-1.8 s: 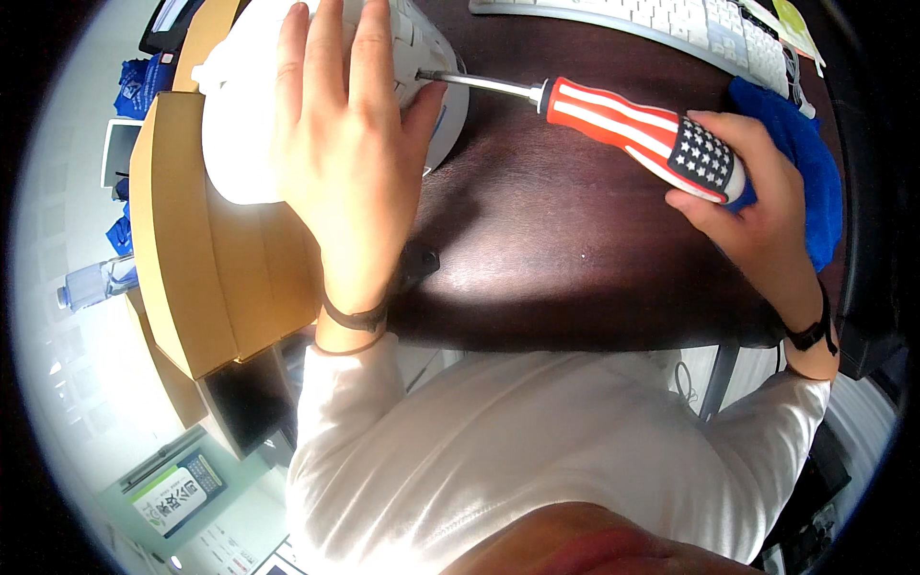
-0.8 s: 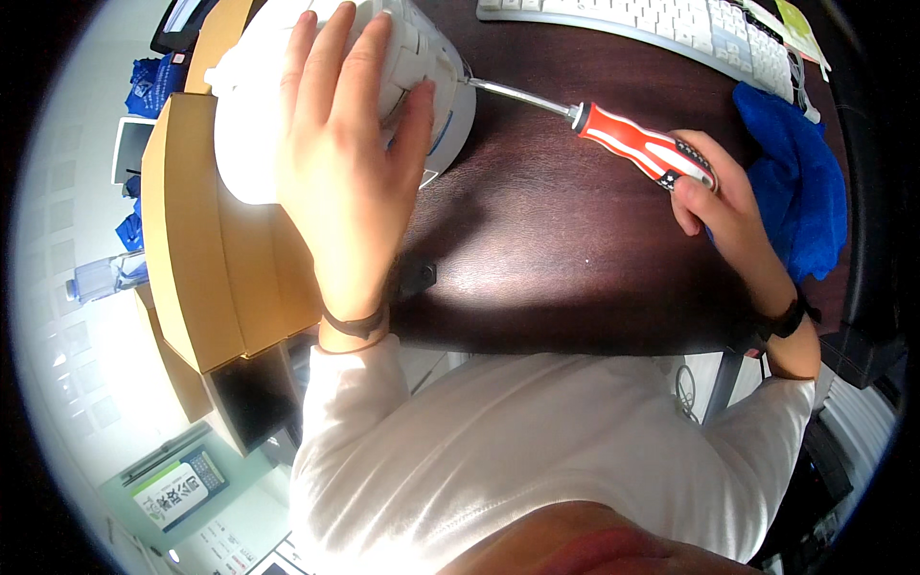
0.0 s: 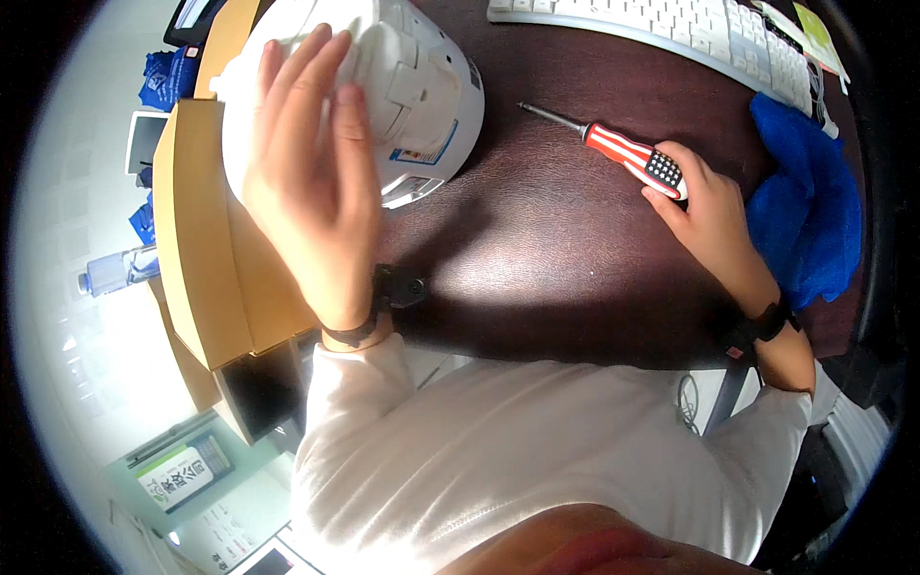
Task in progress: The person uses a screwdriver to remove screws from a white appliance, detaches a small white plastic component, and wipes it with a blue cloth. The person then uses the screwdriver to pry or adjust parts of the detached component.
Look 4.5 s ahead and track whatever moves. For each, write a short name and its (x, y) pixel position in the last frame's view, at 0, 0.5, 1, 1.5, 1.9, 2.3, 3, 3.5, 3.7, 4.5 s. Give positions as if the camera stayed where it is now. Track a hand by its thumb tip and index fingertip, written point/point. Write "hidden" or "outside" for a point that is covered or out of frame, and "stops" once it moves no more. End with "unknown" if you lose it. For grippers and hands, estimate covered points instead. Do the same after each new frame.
flag-patterned screwdriver: (615, 147) (499, 186) stops
small white plastic cover: (423, 103) (423, 103) (443, 105) (457, 102) (459, 104) (457, 109) (454, 103) (456, 105) (459, 99) (479, 109)
left hand: (351, 87)/(344, 45) (270, 80)/(271, 42) (279, 82)/(272, 48) (286, 80)/(272, 44) (280, 81)/(269, 45) (288, 75)/(284, 36) (283, 76)/(280, 39) (275, 82)/(277, 43) stops
right hand: (652, 191)/(663, 151) (488, 171)/(511, 38) (436, 149)/(449, 44) (460, 154)/(451, 50) (464, 161)/(452, 50) (458, 163)/(452, 50) (438, 164)/(464, 45) (438, 181)/(461, 44) (439, 183)/(462, 44) (505, 185)/(459, 44)

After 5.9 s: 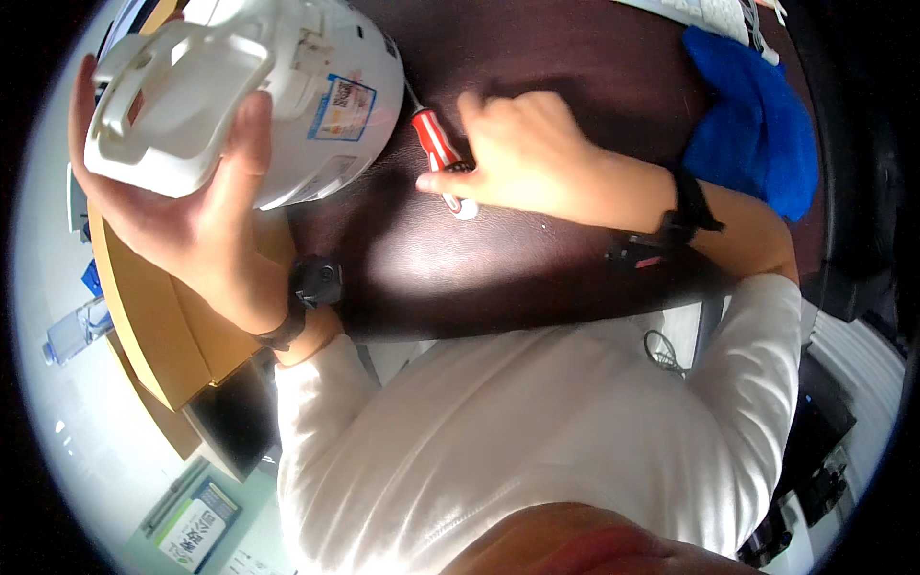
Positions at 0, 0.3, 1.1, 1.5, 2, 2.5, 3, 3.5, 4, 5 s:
flag-patterned screwdriver: (433, 138) (446, 127) (537, 65) (527, 71) (522, 61) (526, 69) (542, 78) (543, 75) (540, 83) (532, 71)
small white plastic cover: (175, 108) (175, 108) (135, 132) (152, 115) (170, 107) (177, 109) (175, 127) (166, 136) (172, 128) (185, 101)
left hand: (266, 84)/(103, 77) (260, 85)/(107, 73) (194, 101)/(84, 108) (208, 91)/(97, 92) (212, 99)/(108, 79) (221, 99)/(111, 75) (216, 74)/(103, 55) unknown
right hand: (433, 181)/(485, 131) (449, 176)/(488, 158) (576, 107)/(576, 66) (579, 111)/(579, 64) (586, 98)/(589, 57) (644, 68)/(604, 73) (651, 113)/(628, 98) (647, 122)/(624, 95) (652, 86)/(604, 115) (617, 121)/(609, 72)

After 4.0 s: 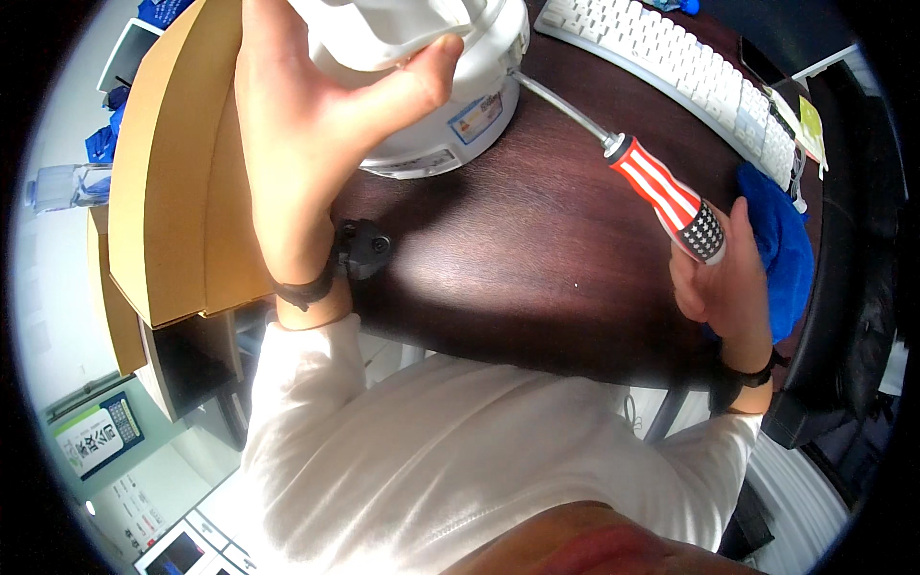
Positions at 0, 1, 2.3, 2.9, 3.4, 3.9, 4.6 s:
flag-patterned screwdriver: (643, 171) (637, 158) (651, 155) (641, 148) (627, 153) stops
small white plastic cover: (381, 24) (378, 9) (377, 5) stops
left hand: (545, 15)/outside (450, 42)/outside stops
right hand: (715, 207)/(668, 213) (676, 222)/(686, 181) (706, 209)/(707, 170) (701, 199)/(692, 158) (712, 190)/(673, 167) (715, 178)/(667, 163) (707, 176)/(684, 155)

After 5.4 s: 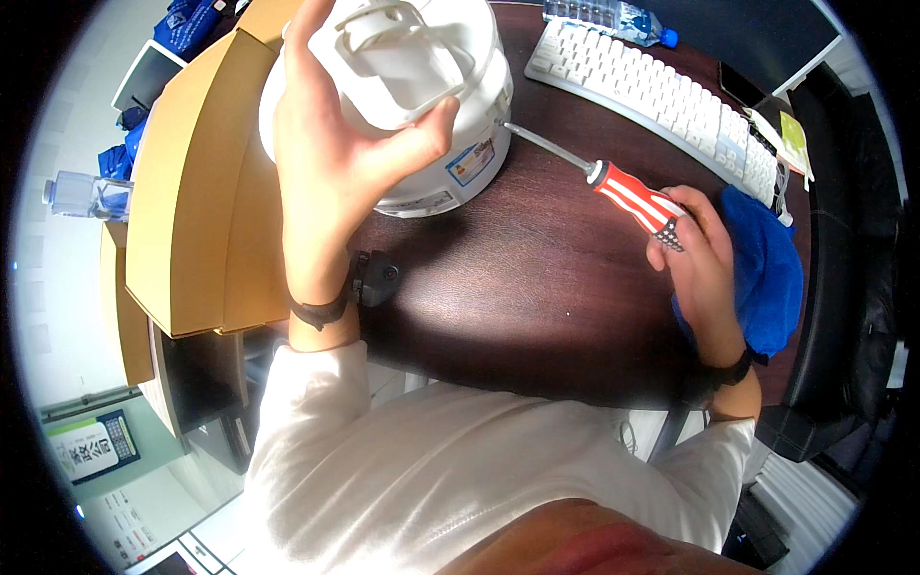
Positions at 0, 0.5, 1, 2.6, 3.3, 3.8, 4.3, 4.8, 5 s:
flag-patterned screwdriver: (618, 187) (637, 201) (644, 216) (633, 202) stops
small white plastic cover: (391, 63) (382, 71) (596, 245) (614, 244) (597, 242) (594, 237) stops
blue cloth: (765, 270) (765, 270) (765, 270) (721, 293) (726, 277) stops
left hand: (446, 100)/outside (452, 104)/outside (577, 359)/(608, 101) (621, 220)/(642, 185) (600, 211)/(615, 199) (592, 208)/(608, 197) (583, 180)/(618, 194) (587, 197)/(609, 202) (585, 191)/(615, 204)
right hand: (678, 214)/(662, 191) (685, 228)/(675, 214) (671, 236)/(674, 222) (710, 254)/(723, 232) (605, 253)/(620, 226) (606, 246)/(606, 237) (627, 247)/(630, 228) (600, 261)/(612, 227) (606, 261)/(617, 235)

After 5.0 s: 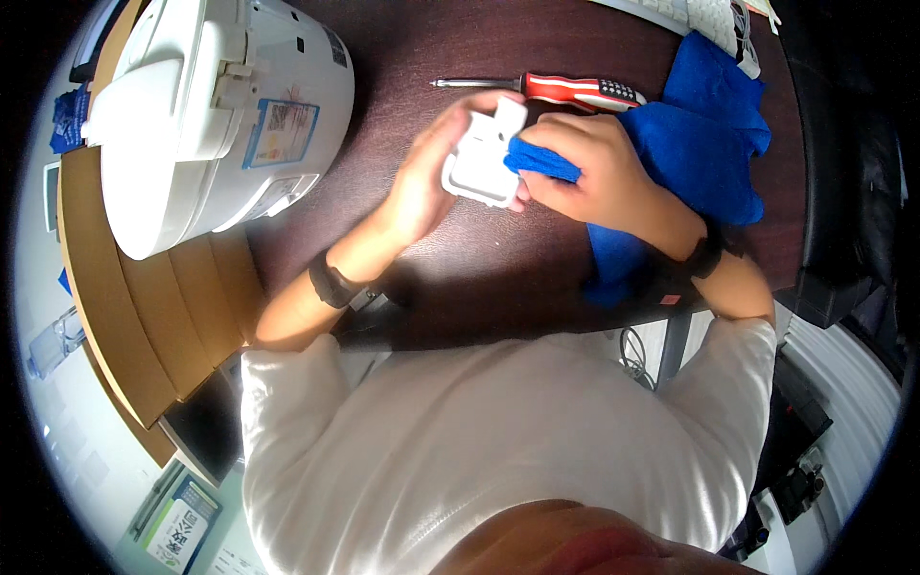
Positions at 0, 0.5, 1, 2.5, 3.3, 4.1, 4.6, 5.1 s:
small white plastic cover: (483, 154) (478, 150) (480, 159) (480, 157) (487, 151) (490, 139) (497, 136) (492, 126)
blue cloth: (690, 154) (683, 154) (679, 154) (660, 144) (662, 151) (668, 156) (663, 164) (666, 153)
left hand: (454, 101)/(513, 99) (447, 101)/(520, 111) (467, 118)/(523, 149) (463, 129)/(513, 123) (497, 163)/(505, 140) (497, 158)/(511, 118) (503, 159)/(512, 119) (489, 135)/(502, 112)
right hand: (521, 174)/(521, 138) (522, 151)/(534, 118) (516, 168)/(506, 145) (529, 172)/(530, 148) (516, 157)/(517, 133) (522, 151)/(523, 126) (532, 130)/(520, 129) (545, 128)/(534, 112)

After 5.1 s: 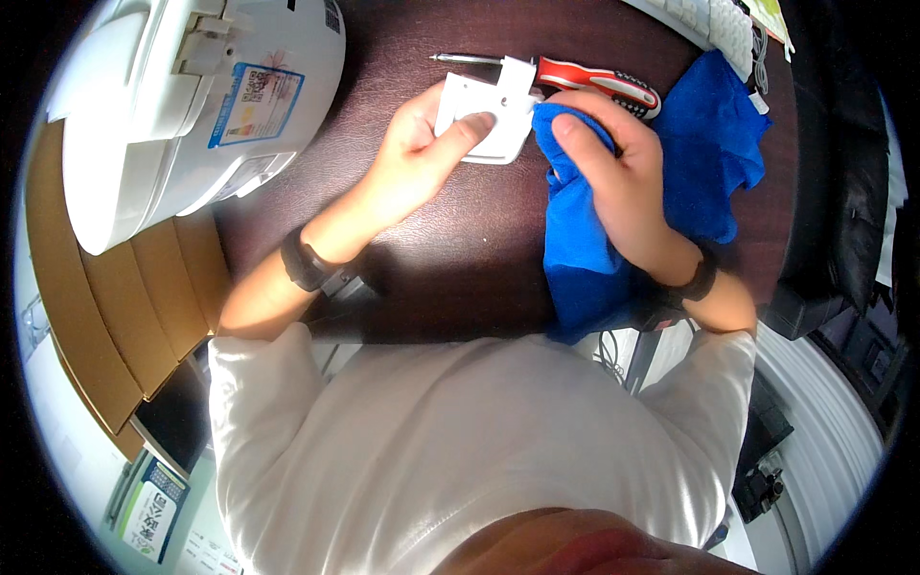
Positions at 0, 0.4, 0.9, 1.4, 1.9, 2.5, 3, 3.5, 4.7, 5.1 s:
small white plastic cover: (489, 115) (488, 126) (485, 125) (484, 123) (492, 123) (476, 131) (471, 140) (472, 141) (468, 142) (478, 145)
blue cloth: (687, 180) (682, 181) (680, 183) (674, 185) (692, 183) (669, 194) stops
left hand: (484, 125)/(502, 100) (489, 131)/(506, 112) (498, 131)/(506, 114) (501, 134)/(508, 111) (506, 127)/(510, 113) (489, 142)/(496, 122) (477, 137)/(495, 124) (476, 133)/(494, 130) (469, 130)/(490, 131) (482, 137)/(498, 137)
right hand: (552, 126)/(541, 106) (523, 152)/(533, 122) (517, 148)/(518, 118) (517, 145)/(517, 118) (543, 142)/(528, 110) (523, 138)/(512, 123) (530, 143)/(526, 126) (515, 157)/(506, 132) (506, 160)/(517, 130) (508, 153)/(512, 128)

